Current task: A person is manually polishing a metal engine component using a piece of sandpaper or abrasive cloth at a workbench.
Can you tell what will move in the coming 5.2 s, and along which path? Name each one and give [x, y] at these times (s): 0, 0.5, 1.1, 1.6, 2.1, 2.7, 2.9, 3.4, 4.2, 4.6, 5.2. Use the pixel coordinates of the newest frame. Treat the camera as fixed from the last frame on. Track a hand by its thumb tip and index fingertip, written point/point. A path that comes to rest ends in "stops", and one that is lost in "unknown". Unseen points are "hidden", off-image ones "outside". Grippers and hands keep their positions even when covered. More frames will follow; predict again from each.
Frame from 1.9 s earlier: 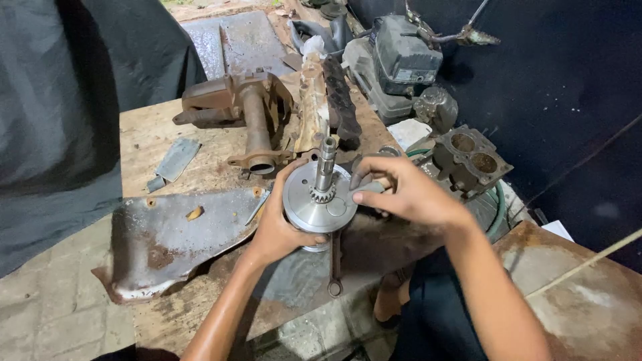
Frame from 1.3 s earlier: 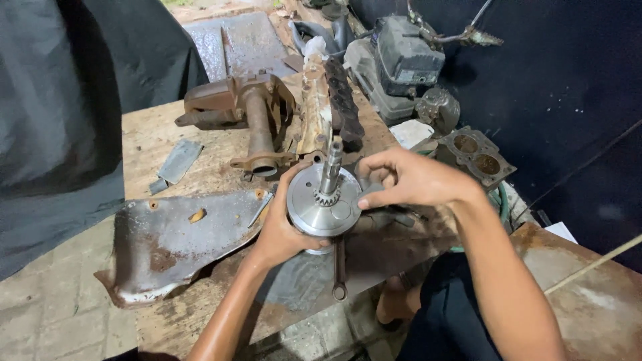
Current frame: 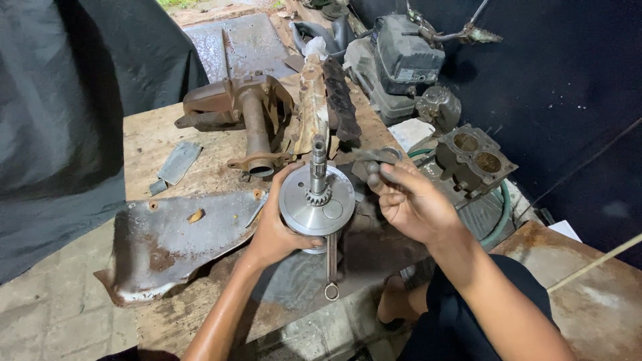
small folded grey sandpaper: [375, 157] [380, 186] [376, 188] [366, 208] [354, 206] [354, 215] [355, 208] [353, 217] stops
right hand: [382, 169]/[396, 174] [375, 183]/[376, 179] [372, 191]/[370, 183] [358, 215]/[357, 204] [353, 211]/[336, 200] [353, 223]/[345, 222] [356, 206]/[352, 204] [352, 230]/[347, 222] [356, 227]/[352, 222] [358, 227]/[353, 223] [352, 235]/[347, 227]

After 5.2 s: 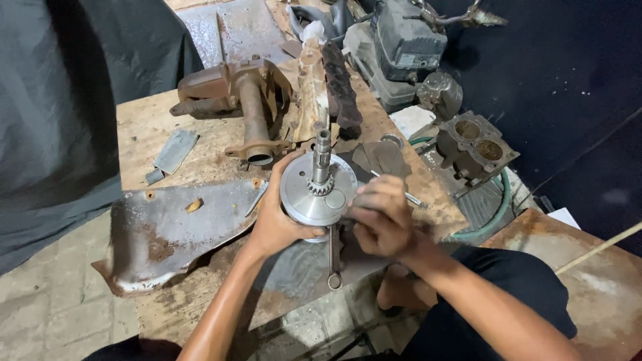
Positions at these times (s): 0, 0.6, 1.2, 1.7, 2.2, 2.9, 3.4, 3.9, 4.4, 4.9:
small folded grey sandpaper: [356, 207] [356, 206] [362, 198] [367, 186] [356, 207] [356, 208] [365, 190] [359, 204] [362, 196] [358, 203]
right hand: [354, 223]/[349, 215] [355, 223]/[346, 216] [360, 209]/[351, 204] [368, 188]/[360, 189] [351, 217]/[344, 214] [351, 221]/[347, 217] [363, 207]/[356, 197] [359, 214]/[352, 208] [360, 209]/[353, 200] [358, 211]/[350, 209]

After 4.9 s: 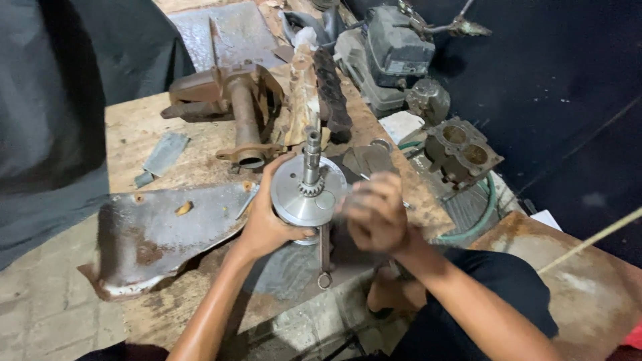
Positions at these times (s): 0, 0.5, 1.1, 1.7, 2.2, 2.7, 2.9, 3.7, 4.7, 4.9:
small folded grey sandpaper: [348, 205] [353, 200] [359, 189] [356, 187] [347, 207] [349, 193] [343, 210] [347, 201] [342, 208] [354, 188]
right hand: [348, 212]/[340, 210] [351, 212]/[345, 205] [354, 204]/[348, 195] [355, 198]/[348, 193] [347, 219]/[339, 215] [354, 196]/[342, 194] [347, 223]/[333, 220] [347, 212]/[339, 211] [340, 224]/[332, 222] [354, 205]/[346, 195]

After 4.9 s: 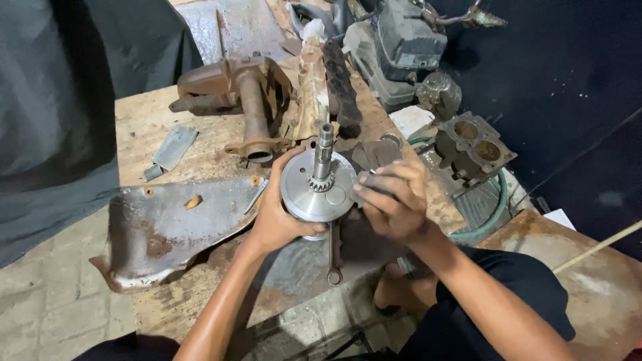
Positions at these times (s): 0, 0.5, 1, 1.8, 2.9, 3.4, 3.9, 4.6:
small folded grey sandpaper: [364, 185] [356, 202] [366, 184] [352, 204] [364, 189] [355, 205] [359, 190] [363, 184]
right hand: [363, 202]/[355, 192] [351, 225]/[346, 214] [360, 200]/[356, 192] [347, 222]/[343, 214] [359, 201]/[358, 192] [347, 224]/[345, 213] [353, 205]/[352, 197] [359, 198]/[352, 188]

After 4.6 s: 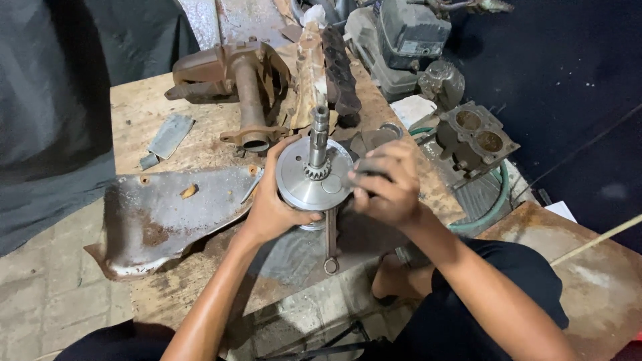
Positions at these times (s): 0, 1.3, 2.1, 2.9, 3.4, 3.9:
right hand: [356, 188]/[349, 178] [352, 188]/[356, 183] [355, 200]/[352, 193] [357, 187]/[349, 181] [357, 172]/[357, 176] [359, 176]/[357, 167]

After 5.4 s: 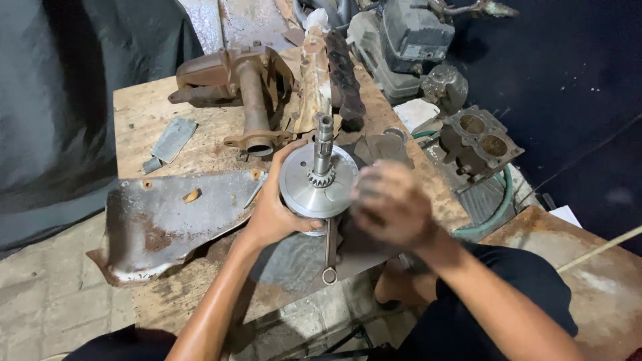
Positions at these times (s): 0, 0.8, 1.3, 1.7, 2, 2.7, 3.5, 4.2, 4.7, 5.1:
small folded grey sandpaper: [362, 189] [355, 193] [367, 175] [361, 191] [372, 175] [370, 190] [352, 205] [362, 195] [354, 205] [355, 202]
right hand: [344, 209]/[346, 197] [347, 207]/[347, 201] [357, 180]/[361, 174] [364, 192]/[357, 179] [378, 170]/[359, 166] [373, 190]/[362, 178] [350, 221]/[339, 217] [347, 215]/[349, 200] [350, 225]/[350, 212] [351, 219]/[353, 202]

